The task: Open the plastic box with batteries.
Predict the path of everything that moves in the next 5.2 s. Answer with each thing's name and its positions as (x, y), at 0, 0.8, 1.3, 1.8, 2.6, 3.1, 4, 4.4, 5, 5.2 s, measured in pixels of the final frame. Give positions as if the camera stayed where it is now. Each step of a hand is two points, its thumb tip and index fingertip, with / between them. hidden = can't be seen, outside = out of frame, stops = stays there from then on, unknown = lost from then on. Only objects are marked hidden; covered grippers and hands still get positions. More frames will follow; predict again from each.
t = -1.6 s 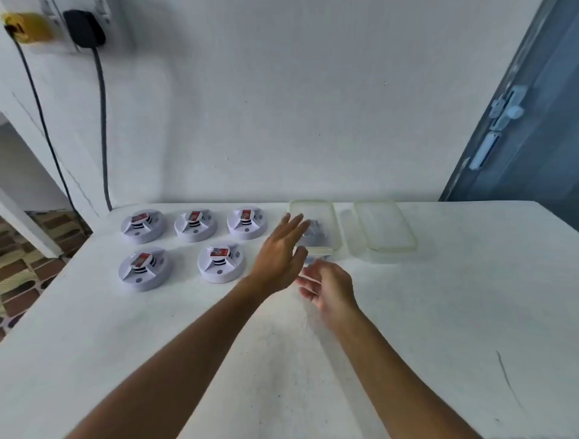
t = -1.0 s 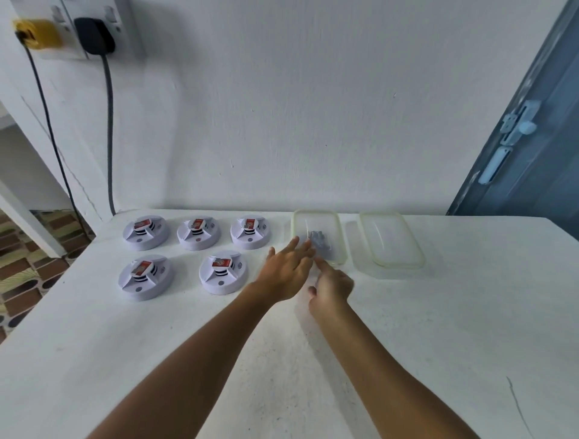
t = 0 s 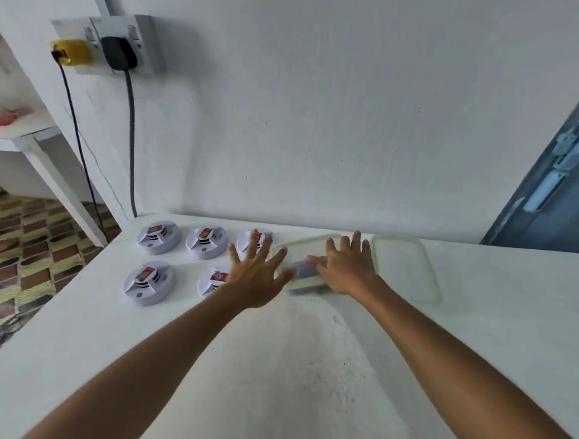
left hand: (295, 267)/(285, 246) (301, 270)/(308, 247) (302, 271)/(308, 248) (315, 308)/(313, 276) (297, 263)/(297, 242) (295, 262)/(300, 243) (310, 282)/(309, 270) (301, 297)/(306, 273) (294, 264)/(288, 244) (293, 265)/(287, 244)
right hand: (310, 255)/(331, 238) (304, 280)/(300, 285) (275, 285)/(278, 297) (309, 254)/(312, 236) (316, 270)/(332, 275) (286, 313)/(287, 318) (327, 245)/(330, 261) (309, 251)/(320, 232) (293, 302)/(304, 287) (301, 282)/(300, 288)

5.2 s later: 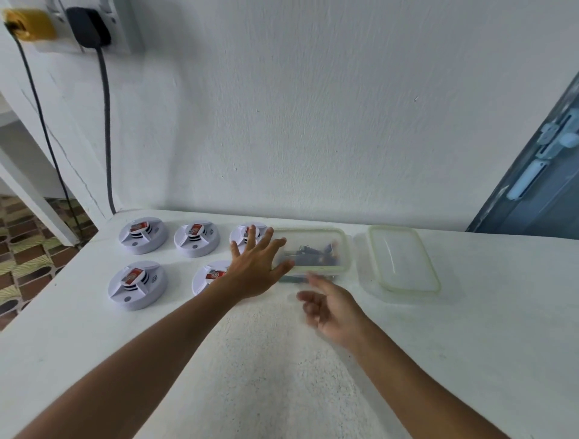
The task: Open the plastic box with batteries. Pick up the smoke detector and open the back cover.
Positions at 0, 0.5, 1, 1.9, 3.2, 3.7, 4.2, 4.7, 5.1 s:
clear plastic box of batteries: (308, 261) (308, 261) (302, 262) (313, 277) (310, 261) (322, 226) (314, 263) stops
clear lid with green seal: (308, 250) (310, 251) (302, 249) (314, 265) (249, 222) (286, 254) (308, 282) (310, 277) (310, 277)
left hand: (291, 260)/(283, 238) (291, 260)/(283, 238) (292, 260)/(284, 238) (296, 263)/(279, 247) (234, 217)/(237, 206) (272, 244)/(265, 233) (273, 276)/(286, 269) (277, 273)/(275, 257) (280, 240)/(283, 229)
right hand: (302, 277)/(300, 283) (303, 270)/(300, 278) (306, 247)/(307, 247) (319, 267)/(327, 249) (316, 291)/(313, 288) (326, 266)/(325, 266) (323, 301)/(318, 301) (325, 303)/(314, 297) (312, 284)/(312, 278)

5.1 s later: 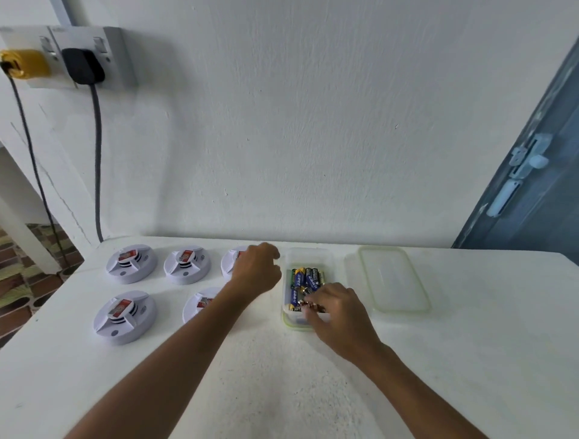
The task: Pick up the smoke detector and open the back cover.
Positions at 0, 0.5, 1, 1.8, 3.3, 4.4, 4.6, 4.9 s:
clear plastic box: (388, 287) (388, 287) (388, 287) (403, 288) (446, 293) stops
clear lid with green seal: (394, 279) (394, 279) (395, 279) (390, 278) (411, 286) (401, 280) stops
left hand: (272, 264)/(276, 253) (401, 292)/(399, 269) (398, 297)/(398, 278) (402, 293)/(399, 277) (398, 294)/(402, 279) (409, 289)/(391, 259) (408, 295)/(391, 260) (408, 295)/(394, 262)
right hand: (306, 309)/(306, 302) (384, 340)/(376, 345) (395, 304)/(395, 312) (409, 272)/(408, 280) (414, 298)/(409, 305) (417, 310)/(411, 314) (412, 308)/(407, 314) (409, 309)/(413, 316)

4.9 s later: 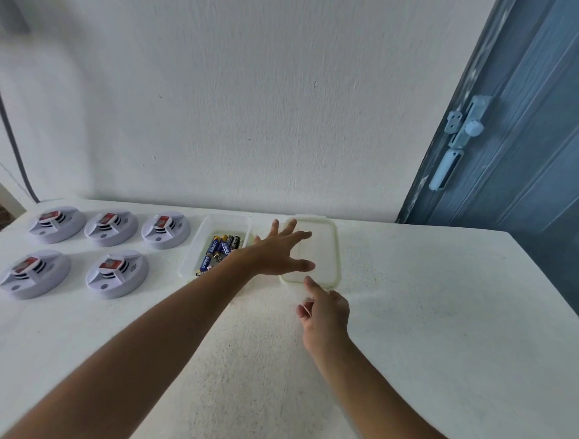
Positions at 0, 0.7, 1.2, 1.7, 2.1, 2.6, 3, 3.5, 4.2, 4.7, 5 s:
clear plastic box: (310, 261) (315, 263) (315, 265) (315, 265) (315, 265) (324, 260) (327, 261) (329, 258) (342, 246) (319, 260) (320, 261)
clear lid with green seal: (311, 252) (318, 253) (316, 257) (315, 258) (316, 255) (325, 251) (326, 252) (322, 244) (307, 255) (314, 268) (315, 269)
left hand: (312, 266)/(311, 233) (318, 273)/(317, 251) (304, 267)/(307, 251) (305, 267)/(307, 251) (308, 268)/(308, 247) (323, 251)/(317, 231) (343, 267)/(326, 233) (351, 262)/(346, 232) (283, 261)/(279, 248) (275, 280)/(280, 264) (279, 280)/(277, 263)
right hand: (307, 279)/(318, 287) (331, 260)/(333, 260) (304, 271)/(308, 277) (307, 270)/(311, 278) (366, 249)/(380, 246) (342, 272)/(355, 258) (354, 272)/(350, 277) (351, 261)/(341, 268) (368, 265)/(367, 278) (346, 280)/(350, 282) (346, 277)/(351, 247)

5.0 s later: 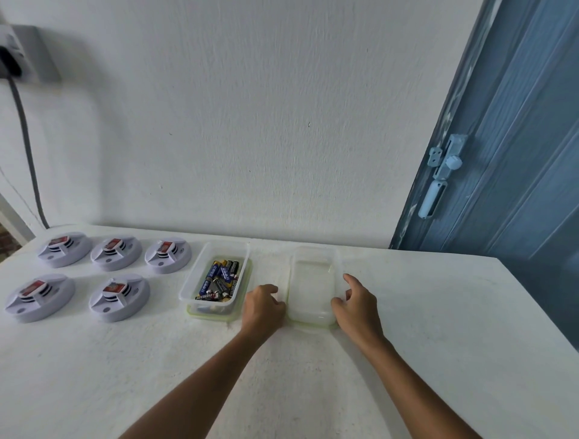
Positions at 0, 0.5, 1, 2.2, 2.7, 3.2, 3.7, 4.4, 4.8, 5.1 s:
white round smoke detector: (119, 297) (119, 297) (119, 297) (119, 297) (119, 297) (119, 297) (119, 297) (127, 294) (118, 282) (110, 285)
left hand: (275, 304)/(274, 288) (288, 297)/(278, 282) (218, 340)/(221, 300) (282, 332)/(282, 311) (299, 328)/(297, 304) (301, 329)/(296, 302) (294, 325)/(287, 293) (141, 303)/(141, 274) (124, 287)/(134, 264) (94, 264)/(130, 264)
right hand: (340, 301)/(345, 272) (342, 289)/(345, 278) (311, 341)/(310, 308) (309, 317)/(314, 297) (312, 311)/(320, 314) (309, 312)/(318, 312) (309, 313)/(319, 291) (156, 290)/(160, 257) (140, 288)/(137, 272) (97, 304)/(123, 270)

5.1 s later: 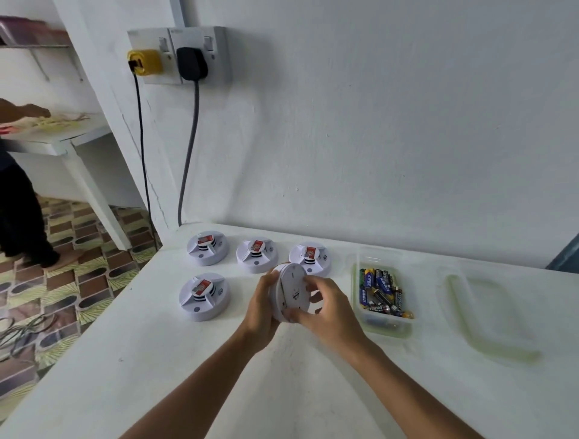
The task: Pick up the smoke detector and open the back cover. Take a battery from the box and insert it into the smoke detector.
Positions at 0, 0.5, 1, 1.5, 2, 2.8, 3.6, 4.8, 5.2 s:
white round smoke detector: (288, 292) (284, 301) (234, 274) (341, 262) (509, 278) (523, 269) (464, 274) (452, 269) (448, 272)
white detector back cover plate: (295, 290) (293, 298) (277, 300) (262, 306) stops
small dark battery: hidden hidden (243, 286) (351, 276) (514, 291) (513, 279) (486, 297) stops
small blue battery: hidden hidden (241, 278) (347, 267) (507, 281) hidden (468, 278) (476, 297) (476, 295)
left hand: (279, 270)/(304, 272) (277, 276)/(302, 283) (223, 250)/(238, 249) (322, 242)/(348, 242) (483, 256)/(509, 255) (517, 255)/(506, 239) (445, 254)/(462, 255) (431, 249)/(447, 250) (428, 250)/(443, 253)
right hand: (285, 312)/(298, 278) (282, 322)/(296, 289) (275, 318)/(284, 301) (363, 281)/(362, 275) (502, 291)/(503, 286) (514, 273)/(528, 274) (473, 276)/(470, 268) (488, 278)/(479, 277) (489, 282)/(479, 280)

